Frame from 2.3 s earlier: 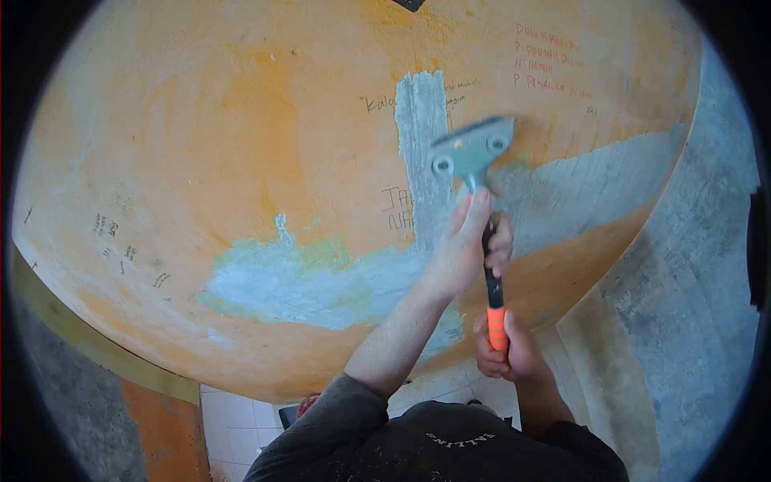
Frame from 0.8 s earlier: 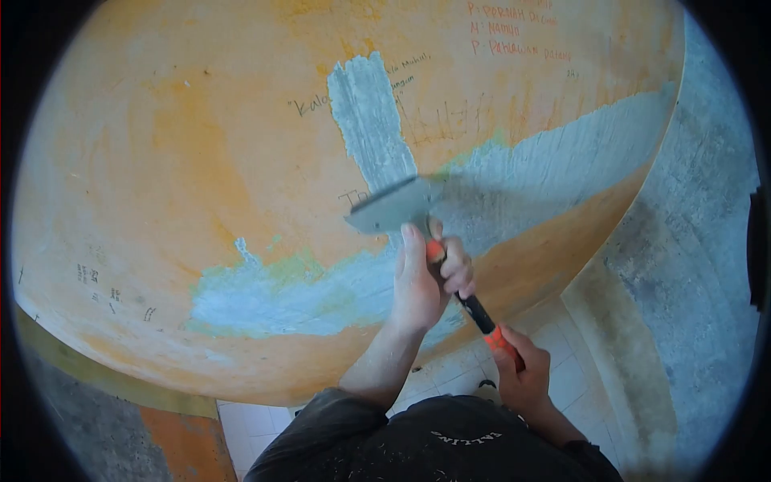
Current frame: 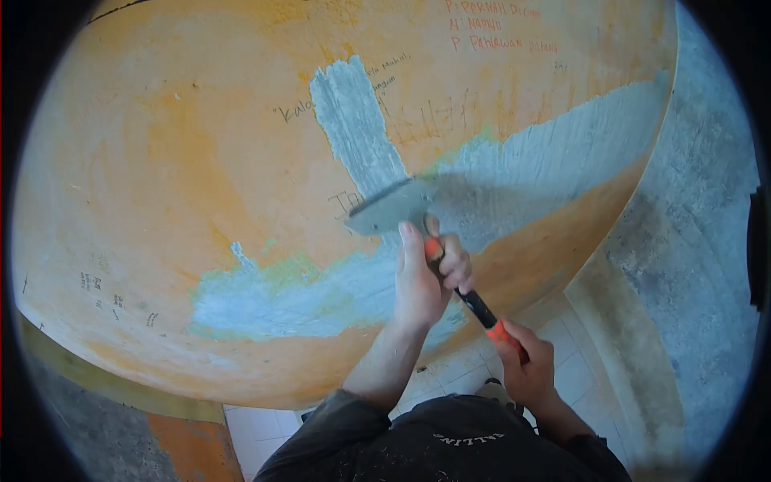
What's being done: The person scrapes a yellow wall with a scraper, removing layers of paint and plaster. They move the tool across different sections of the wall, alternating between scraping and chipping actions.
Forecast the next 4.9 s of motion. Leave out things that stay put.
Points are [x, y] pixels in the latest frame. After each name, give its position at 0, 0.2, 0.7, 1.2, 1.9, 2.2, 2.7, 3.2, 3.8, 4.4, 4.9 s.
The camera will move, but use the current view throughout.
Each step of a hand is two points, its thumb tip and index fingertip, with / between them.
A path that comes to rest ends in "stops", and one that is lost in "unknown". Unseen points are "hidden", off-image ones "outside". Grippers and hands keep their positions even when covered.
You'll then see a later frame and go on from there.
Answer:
metal scraper with orange and black handle: [437, 255] [440, 270] [443, 264] [449, 251] [455, 260] [459, 259] [459, 245] [456, 239] [453, 227] [461, 245] [461, 232]
left hand: [398, 223]/[439, 233] [403, 237]/[442, 246] [407, 235]/[448, 240] [407, 221]/[452, 222] [414, 224]/[458, 226] [423, 226]/[463, 227] [415, 215]/[460, 211] [413, 211]/[461, 211] [411, 203]/[462, 202] [420, 213]/[465, 214] [420, 197]/[467, 198]
right hand: [502, 346]/[503, 324] [502, 349]/[505, 327] [509, 343]/[510, 321] [514, 337]/[516, 315] [520, 336]/[519, 314] [524, 332]/[525, 311] [528, 324]/[526, 303] [531, 321]/[528, 299] [530, 319]/[528, 297] [530, 326]/[527, 307] [525, 319]/[521, 301]

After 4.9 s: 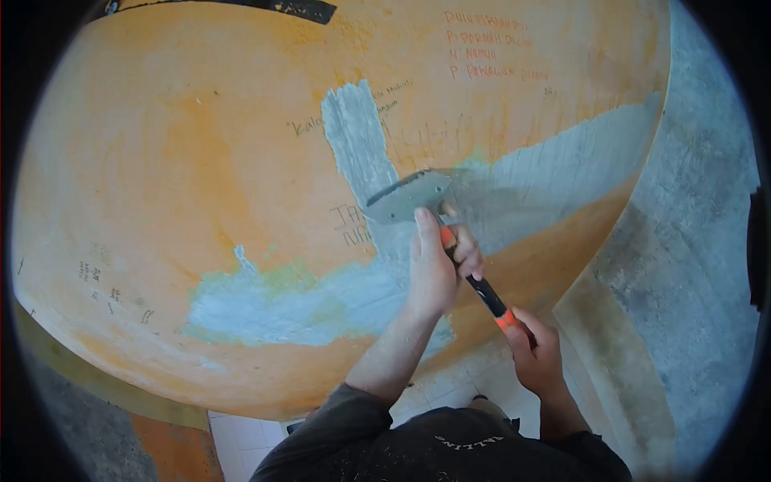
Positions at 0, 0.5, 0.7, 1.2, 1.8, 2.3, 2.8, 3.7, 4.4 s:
metal scraper with orange and black handle: [452, 246] [456, 256] [456, 256] [459, 244] [463, 247] [464, 237] [472, 250] [475, 245] [482, 234]
left hand: [415, 211]/[458, 214] [422, 222]/[462, 225] [419, 222]/[461, 225] [420, 210]/[463, 212] [427, 210]/[468, 214] [429, 200]/[470, 204] [440, 213]/[478, 219] [444, 206]/[481, 215] [448, 200]/[488, 208]
right hand: [510, 328]/[507, 312] [512, 337]/[510, 319] [513, 337]/[511, 320] [517, 328]/[514, 309] [519, 328]/[516, 310] [522, 318]/[516, 302] [525, 327]/[518, 312] [525, 326]/[515, 315] [536, 318]/[525, 313]

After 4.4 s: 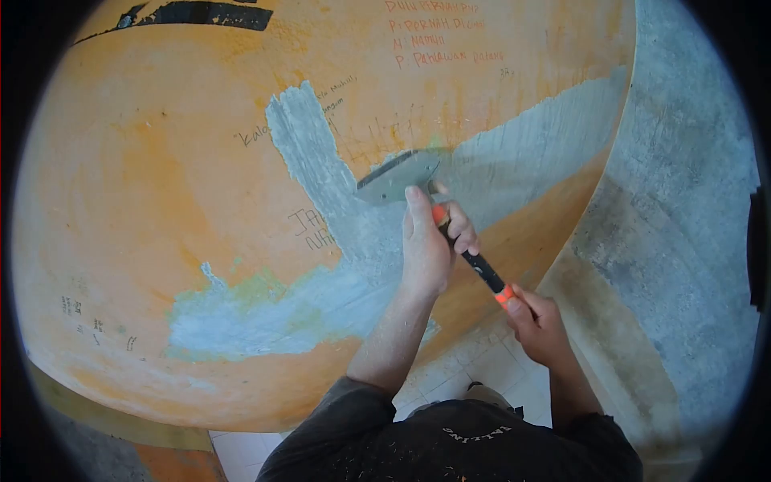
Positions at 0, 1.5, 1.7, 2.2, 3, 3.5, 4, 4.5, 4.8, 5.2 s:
metal scraper with orange and black handle: [446, 224] [455, 211] [459, 267] [494, 242] [502, 220] [505, 218] [503, 217] [500, 202] [501, 200] [502, 212]
left hand: [406, 193]/[450, 197] [412, 173]/[457, 177] [434, 239]/[461, 244] [483, 223]/[497, 224] [500, 191]/[505, 198] [499, 185]/[509, 192] [495, 182]/[504, 188] [494, 166]/[503, 173] [495, 167]/[500, 174] [497, 182]/[505, 188]
right hand: [513, 304]/[502, 299] [519, 292]/[508, 296] [505, 334]/[500, 324] [539, 294]/[515, 305] [539, 264]/[518, 283] [543, 265]/[522, 286] [546, 264]/[524, 286] [539, 260]/[517, 282] [539, 254]/[516, 276] [538, 264]/[517, 277]

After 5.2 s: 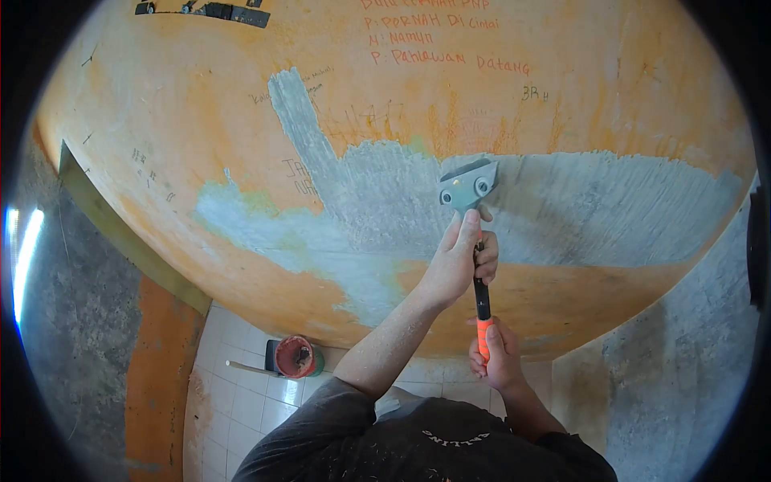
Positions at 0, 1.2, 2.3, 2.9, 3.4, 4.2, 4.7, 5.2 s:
metal scraper with orange and black handle: [478, 248] [328, 227] [323, 215] [317, 201] [325, 228] [328, 218] [331, 230] [327, 211]
left hand: [472, 212]/[490, 225] [305, 191]/[328, 212] [305, 183]/[323, 195] [303, 172]/[320, 184] [313, 194]/[328, 210] [307, 181]/[328, 196] [315, 188]/[336, 203] [311, 176]/[329, 190]
right hand: [493, 325]/[470, 324] [345, 336]/[361, 317] [337, 334]/[352, 316] [321, 322]/[338, 301] [331, 344]/[347, 325] [337, 332]/[356, 315] [337, 340]/[355, 323] [336, 333]/[353, 313]

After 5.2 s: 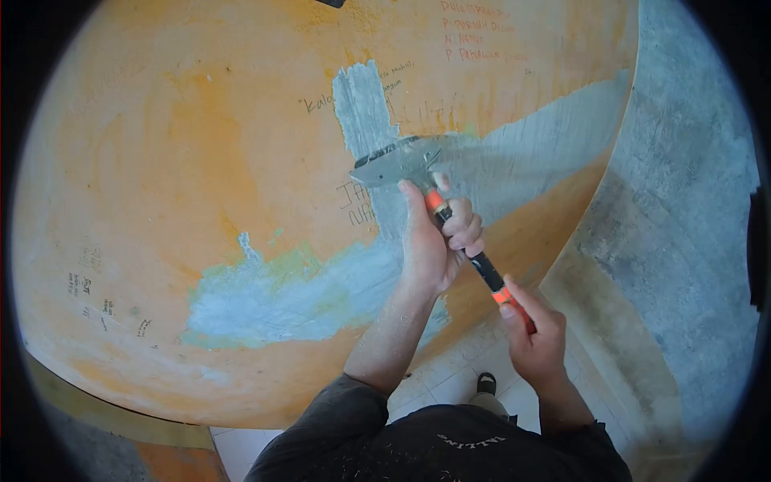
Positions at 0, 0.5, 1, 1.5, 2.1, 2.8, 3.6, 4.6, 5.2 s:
metal scraper with orange and black handle: [442, 211] [434, 199] [433, 219] [431, 171] [438, 175] [430, 144] [427, 159] [440, 268] [470, 261]
left hand: [398, 186]/[447, 185] [387, 170]/[440, 173] [387, 187]/[439, 187] [377, 138]/[432, 138] [385, 141]/[443, 141] [371, 107]/[432, 104] [375, 122]/[433, 120] [409, 242]/[441, 258] [459, 228]/[479, 234]
right hand: [509, 312]/[511, 285] [504, 306]/[506, 276] [505, 314]/[507, 285] [508, 287]/[510, 256] [525, 286]/[524, 257] [519, 272]/[519, 238] [514, 276]/[514, 243] [482, 350]/[487, 325] [503, 331]/[477, 325]

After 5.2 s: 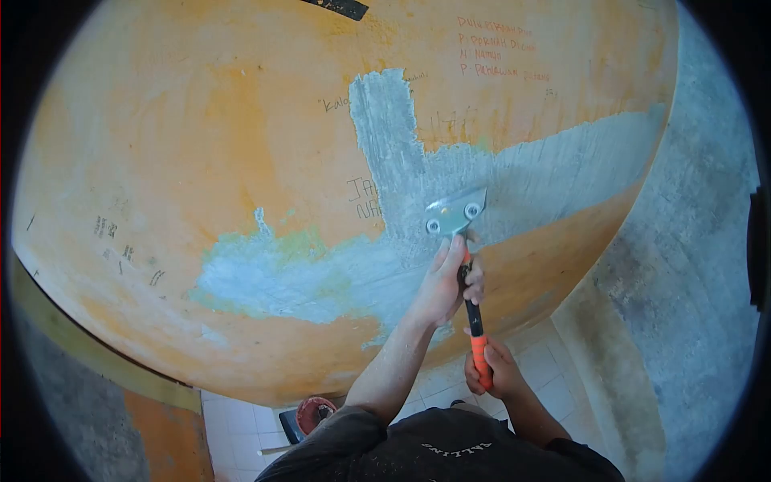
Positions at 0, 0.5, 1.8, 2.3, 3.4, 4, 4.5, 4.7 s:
metal scraper with orange and black handle: [465, 270] [475, 199] [469, 200] [473, 192] [476, 170] [477, 153] [473, 144] [476, 161]
left hand: [456, 236]/[477, 245] [466, 153]/[477, 172] [463, 158]/[483, 171] [461, 150]/[483, 163] [458, 121]/[482, 134] [457, 98]/[484, 112] [453, 92]/[481, 103] [459, 114]/[485, 127]
right hand: [488, 346]/[464, 335] [507, 271]/[474, 269] [503, 276]/[475, 274] [506, 273]/[478, 271] [515, 250]/[485, 249] [517, 245]/[486, 241] [512, 232]/[482, 232] [512, 248]/[483, 248]

